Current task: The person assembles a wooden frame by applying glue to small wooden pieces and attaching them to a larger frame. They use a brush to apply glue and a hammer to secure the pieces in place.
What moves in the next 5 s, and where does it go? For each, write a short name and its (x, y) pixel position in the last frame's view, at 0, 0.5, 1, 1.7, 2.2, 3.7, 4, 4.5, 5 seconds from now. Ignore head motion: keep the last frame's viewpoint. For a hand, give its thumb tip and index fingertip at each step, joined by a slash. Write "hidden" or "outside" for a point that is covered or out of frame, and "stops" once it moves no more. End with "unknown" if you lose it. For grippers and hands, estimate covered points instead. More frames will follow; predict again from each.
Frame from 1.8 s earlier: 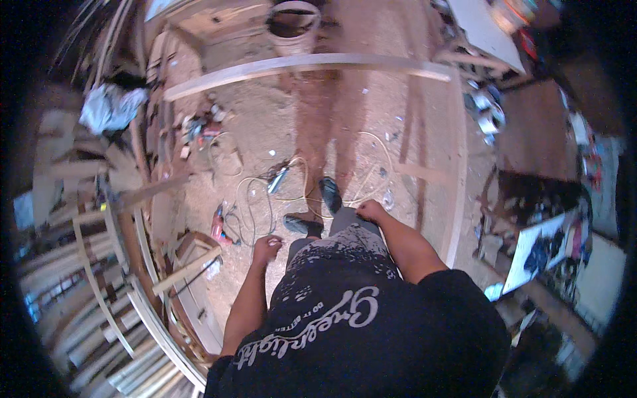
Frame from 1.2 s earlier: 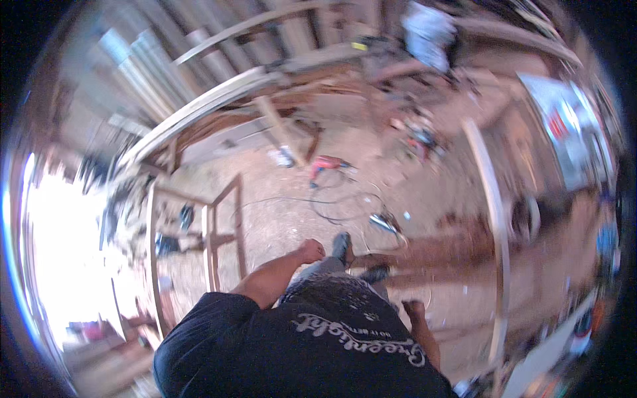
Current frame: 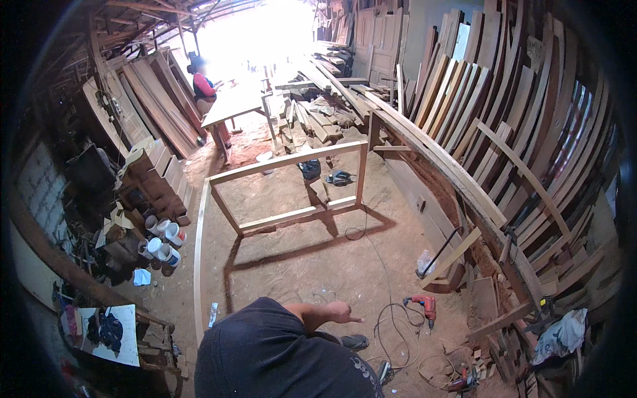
left hand: (363, 324)/(344, 318) (395, 347)/(382, 346) (402, 344)/(386, 349) (401, 355)/(394, 360) (399, 371)/(405, 361) (413, 350)/(411, 348) (414, 330)/(415, 329) (407, 303)/(388, 304) (412, 267)/(398, 274)
right hand: (375, 372)/(378, 373) (374, 355)/(373, 357) (379, 355)/(377, 351) (394, 357)/(389, 358) (394, 359)/(393, 359) (408, 356)/(402, 355) (410, 340)/(406, 342) (473, 315)/(467, 321) (550, 316)/(550, 320)

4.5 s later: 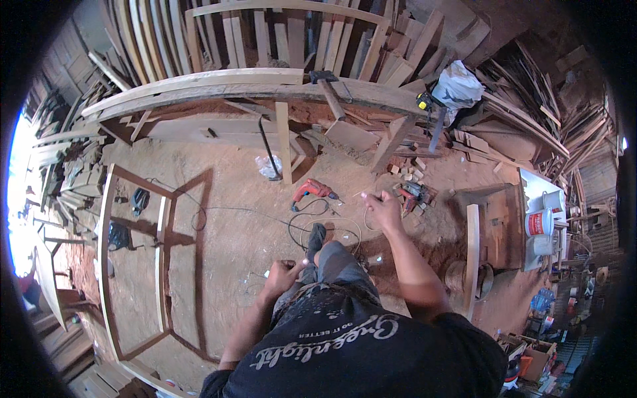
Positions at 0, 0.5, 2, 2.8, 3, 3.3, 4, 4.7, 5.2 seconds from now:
black and yellow tape measure: (424, 102) (424, 102) (425, 99) (271, 208) (278, 224) (287, 234) (319, 288) (313, 290) (291, 255)
black marker pen: hidden hidden hidden (336, 238) (326, 292) (330, 288) (358, 339) (331, 311) (305, 263)
left hand: (305, 260)/(294, 277) (266, 220)/(264, 238) (270, 211)/(262, 222) (281, 194)/(286, 206) (291, 212)/(295, 222) (300, 222)/(303, 232) (330, 274)/(329, 281) (321, 275)/(328, 280) (297, 233)/(309, 239)
right hand: (368, 192)/(369, 200) (439, 105)/(442, 107) (417, 103)/(432, 105) (338, 228)/(330, 225) (329, 267)/(327, 263) (318, 270)/(324, 269) (355, 320)/(356, 315) (331, 292)/(338, 282) (291, 254)/(305, 235)

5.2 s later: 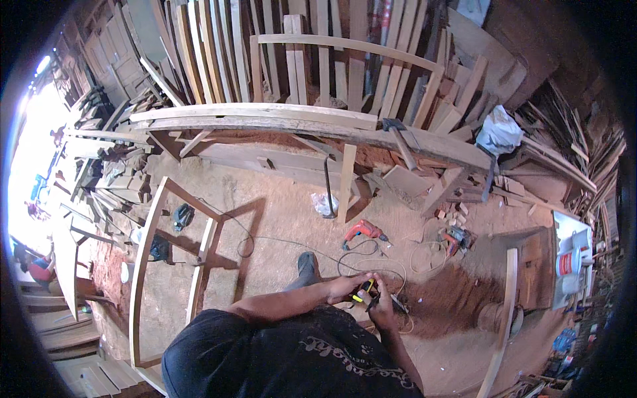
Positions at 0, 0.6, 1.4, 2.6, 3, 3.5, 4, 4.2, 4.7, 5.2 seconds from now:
black and yellow tape measure: (365, 294) (431, 149) hidden hidden (433, 138) stops
left hand: (370, 274)/(377, 279) (232, 200)/(233, 214) (245, 179)/(244, 193) (198, 71)/(197, 77) (206, 60)/(200, 61) (216, 52)/(207, 53) stops
right hand: (361, 293)/(374, 275) (430, 151)/(442, 139) (309, 133)/(313, 119) (283, 109)/(292, 106) (287, 119)/(296, 119) (278, 229)/(280, 236) (248, 244)/(244, 249) (255, 234)/(251, 240) (257, 215)/(257, 223) (252, 222)/(254, 226)

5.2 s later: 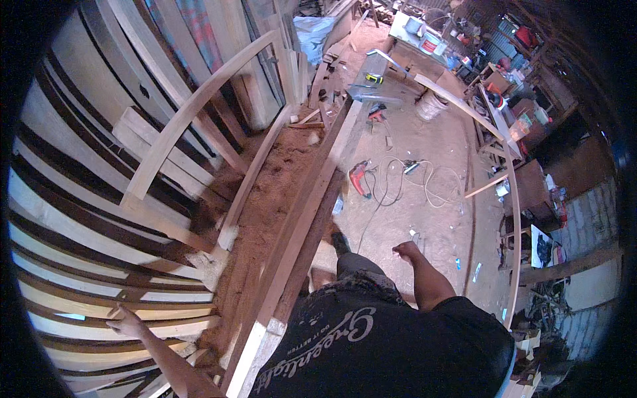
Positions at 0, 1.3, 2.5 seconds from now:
left hand: (116, 301)/(106, 319) (276, 261)/(261, 265) (279, 308)/(257, 293)
right hand: (394, 252)/(394, 252) (293, 172)/(288, 165) (305, 224)/(300, 211)

